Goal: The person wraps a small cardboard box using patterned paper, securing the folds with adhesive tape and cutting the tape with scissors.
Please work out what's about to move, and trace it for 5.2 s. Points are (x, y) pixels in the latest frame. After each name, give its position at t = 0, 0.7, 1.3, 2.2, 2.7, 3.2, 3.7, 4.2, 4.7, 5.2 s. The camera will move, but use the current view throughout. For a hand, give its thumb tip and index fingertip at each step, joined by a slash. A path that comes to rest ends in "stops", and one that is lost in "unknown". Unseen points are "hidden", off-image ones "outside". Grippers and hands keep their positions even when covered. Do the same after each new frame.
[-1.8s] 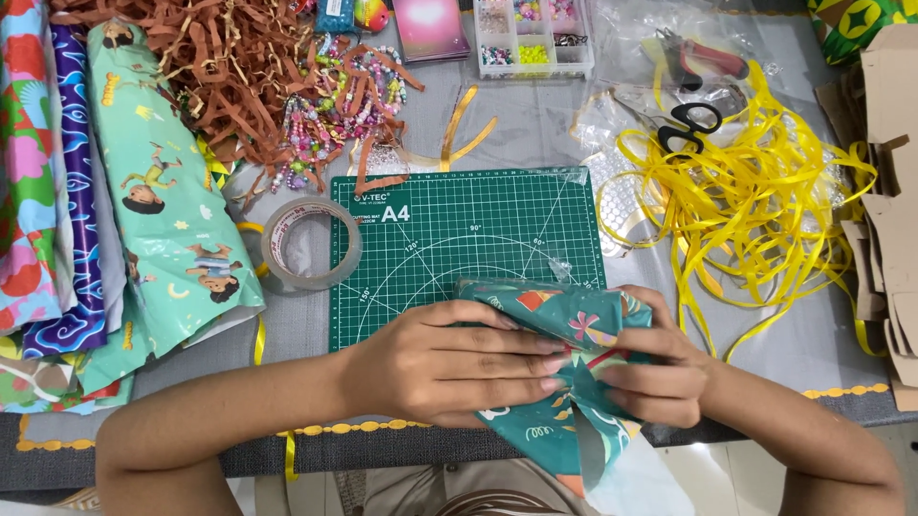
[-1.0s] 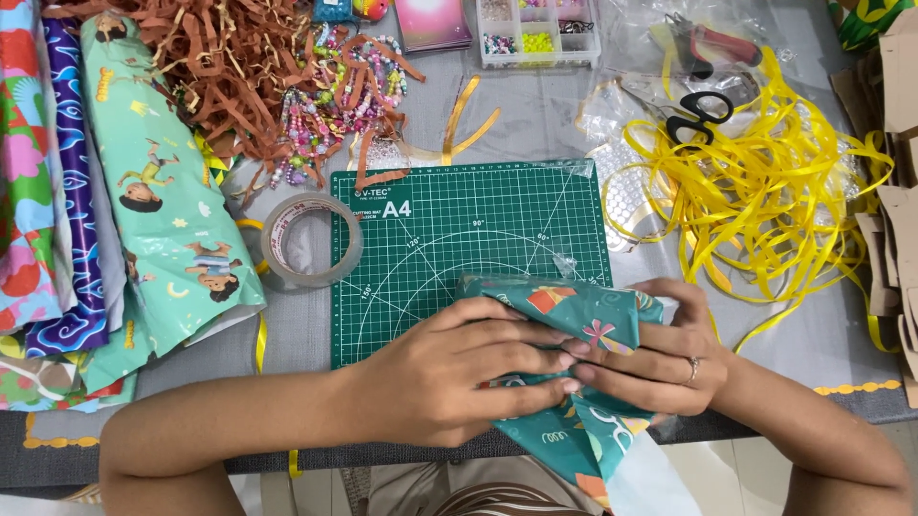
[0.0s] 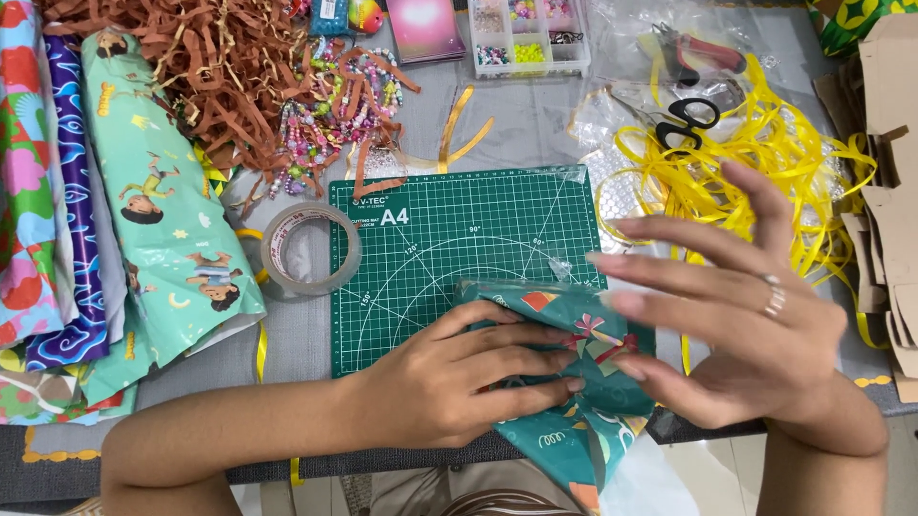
box wrapped in teal patterned paper: (562, 358) (565, 364) (563, 364) (566, 364) (570, 366) (567, 362) (567, 361) (570, 357) (569, 355) (570, 325)
left hand: (532, 394)/(577, 385) (539, 405)/(578, 395) (533, 396)/(578, 395) (546, 408)/(583, 396) (545, 410)/(588, 400) (548, 406)/(585, 399) (549, 411)/(587, 401) (520, 413)/(575, 371) (528, 378)/(562, 364) (520, 352)/(548, 342)
right hand: (621, 352)/(613, 303) (668, 370)/(629, 338) (574, 338)/(573, 279) (727, 377)/(657, 301) (651, 333)/(625, 340) (563, 321)/(554, 318) (571, 318)/(577, 322) (570, 345)/(556, 253) (623, 351)/(576, 329) (598, 319)/(587, 293)

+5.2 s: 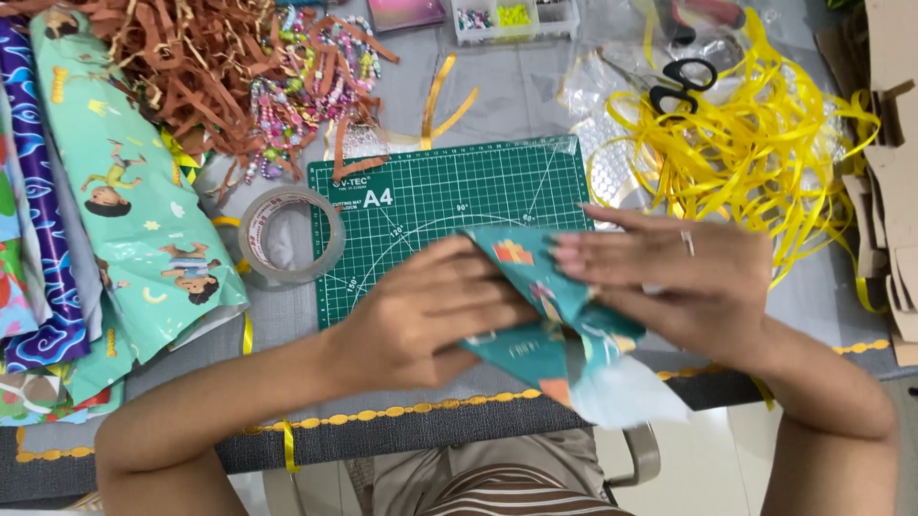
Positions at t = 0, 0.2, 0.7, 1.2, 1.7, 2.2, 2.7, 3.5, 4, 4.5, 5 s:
box wrapped in teal patterned paper: (552, 301) (520, 272) (466, 185) (484, 201) (493, 231) (490, 223) (494, 224) (492, 220) (508, 249) (509, 255) (514, 257)
left hand: (504, 331)/(530, 319) (478, 273)/(478, 262) (399, 75)/(408, 79) (458, 197)/(460, 152) (469, 244)/(481, 207) (449, 133)/(449, 143) (453, 139)/(457, 145) (497, 230)/(512, 195) (475, 284)/(506, 268) (460, 293)/(500, 274) (478, 286)/(501, 277)
right hand: (580, 294)/(568, 268) (540, 178)/(546, 170) (476, 80)/(469, 78) (526, 79)/(512, 66) (528, 143)/(522, 131) (489, 144)/(501, 149) (489, 140)/(498, 151) (546, 120)/(536, 105) (545, 229)/(540, 215) (550, 262)/(537, 252) (551, 282)/(531, 258)

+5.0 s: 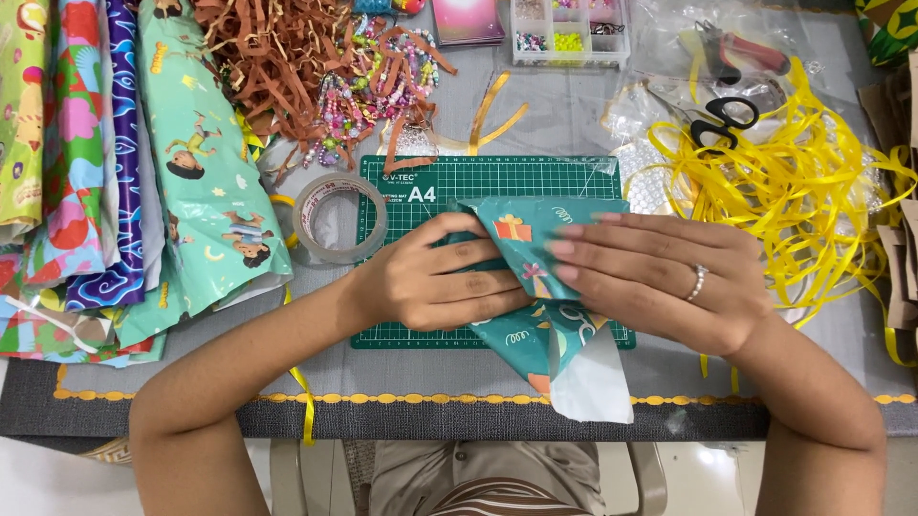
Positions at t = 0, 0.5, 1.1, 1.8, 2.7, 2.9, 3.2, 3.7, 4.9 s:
box wrapped in teal patterned paper: (545, 272) (545, 269) (540, 267) (539, 244) (536, 235) (534, 235) (539, 239) (536, 232) (538, 242)
left hand: (506, 297)/(529, 291) (524, 295)/(514, 294) (514, 293)/(531, 292) (509, 287)/(529, 264) (521, 295)/(515, 271) (518, 296)/(521, 268) (520, 301)/(529, 273) (514, 288)/(521, 265) (518, 303)/(530, 280)
right hand: (579, 298)/(562, 274) (566, 294)/(547, 276) (598, 288)/(549, 258) (604, 287)/(554, 263) (578, 286)/(604, 229) (580, 289)/(585, 226) (624, 245)/(610, 184) (632, 288)/(622, 287) (558, 316)/(569, 284)

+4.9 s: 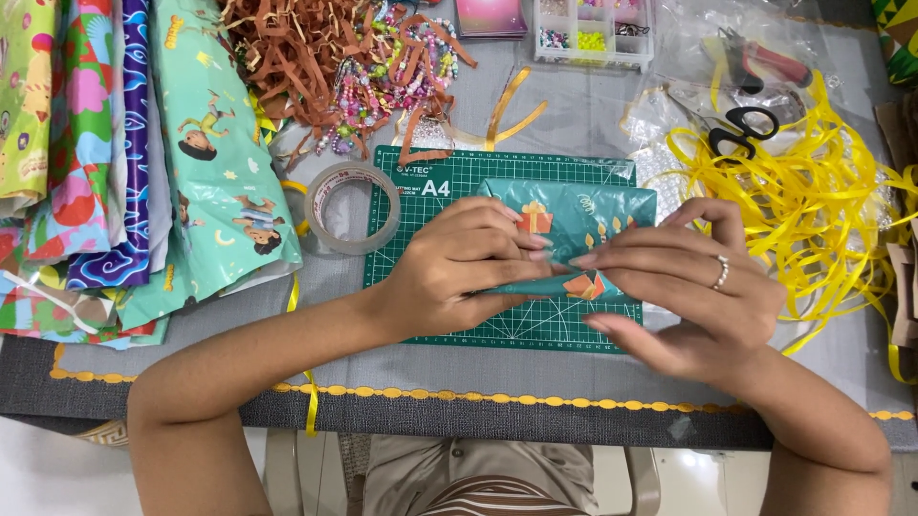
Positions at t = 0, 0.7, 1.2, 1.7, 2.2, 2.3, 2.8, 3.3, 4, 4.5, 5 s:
box wrapped in teal patterned paper: (567, 236) (577, 232) (572, 231) (569, 241) (560, 167) (550, 158) (558, 129) (568, 115) (530, 243) (525, 260) (525, 261)
left hand: (542, 297)/(556, 274) (532, 316)/(552, 271) (543, 293)/(553, 272) (545, 289)/(546, 273) (551, 87)/(554, 97) (543, 59)/(534, 81) (536, 27)/(517, 45) (548, 29)/(540, 59) (524, 331)/(525, 327) (512, 359)/(526, 351) (515, 362)/(540, 330)
right hand: (584, 312)/(596, 280) (624, 297)/(624, 284) (621, 286)/(623, 281) (609, 259)/(605, 282) (602, 84)/(591, 85) (587, 59)/(579, 59) (584, 19)/(590, 27) (598, 26)/(591, 18) (563, 335)/(551, 341) (600, 351)/(570, 348) (586, 352)/(578, 322)

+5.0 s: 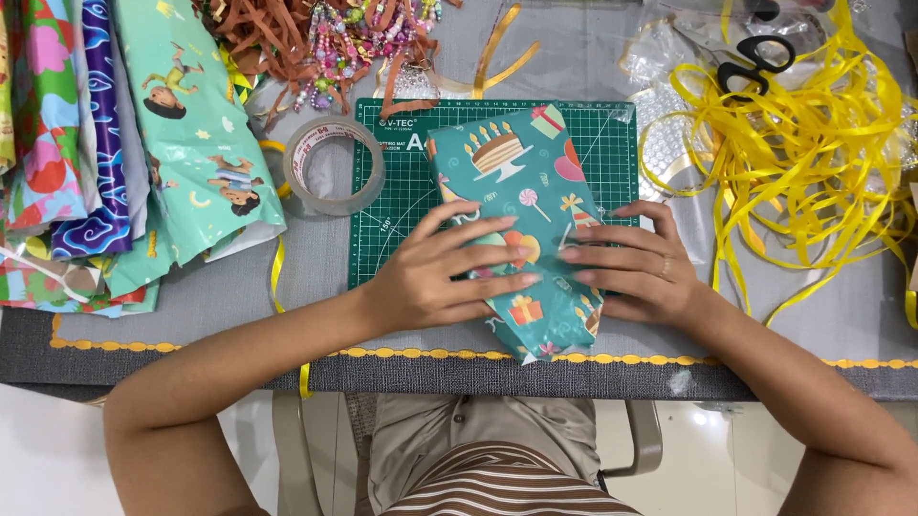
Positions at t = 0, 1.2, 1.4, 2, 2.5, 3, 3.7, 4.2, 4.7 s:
box wrapped in teal patterned paper: (516, 215) (521, 81) (520, 85) (524, 111) (525, 121) (524, 139) (529, 136) (528, 135) (522, 134)
left hand: (507, 319)/(532, 286) (477, 146)/(450, 80) (479, 144)/(464, 90) (509, 163)/(505, 172) (526, 180)/(518, 178) (533, 206)/(539, 202) (536, 211)/(512, 184) (534, 214)/(515, 190) (531, 194)/(518, 168)
right hand: (583, 309)/(574, 278) (581, 126)/(586, 85) (552, 144)/(551, 136) (572, 145)/(559, 172) (548, 173)/(559, 158) (547, 181)/(582, 168) (546, 204)/(532, 154) (555, 206)/(535, 162) (551, 194)/(547, 156)

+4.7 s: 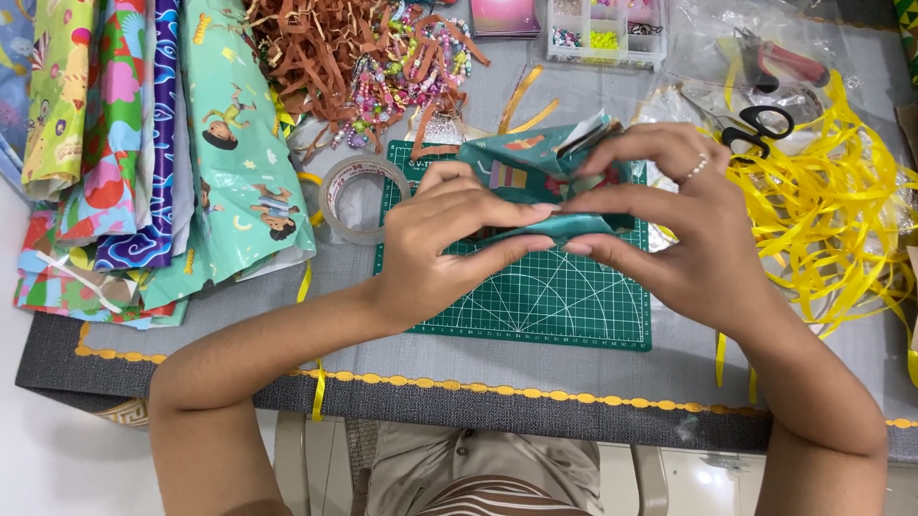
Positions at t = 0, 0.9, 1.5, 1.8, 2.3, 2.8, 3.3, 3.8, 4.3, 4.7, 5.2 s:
box wrapped in teal patterned paper: (545, 189) (540, 198) (539, 198) (541, 203) (537, 209) (543, 209) (548, 210) (544, 214) (550, 216) (559, 230) (543, 205)
left hand: (550, 242)/(541, 219) (538, 216)/(536, 199) (521, 194)/(461, 168) (516, 203)/(514, 130) (518, 197)/(546, 184) (534, 231)/(550, 209) (538, 225)/(560, 199) (525, 224)/(544, 207) (527, 246)/(538, 217) (539, 292)/(558, 224) (514, 248)/(525, 159)
right hand: (568, 243)/(566, 210) (580, 210)/(587, 220) (560, 188)/(599, 180) (571, 191)/(609, 136) (589, 203)/(551, 198) (535, 250)/(546, 229) (594, 245)/(576, 260) (581, 249)/(586, 224) (611, 239)/(593, 242) (615, 239)/(581, 251) (621, 239)/(583, 177)

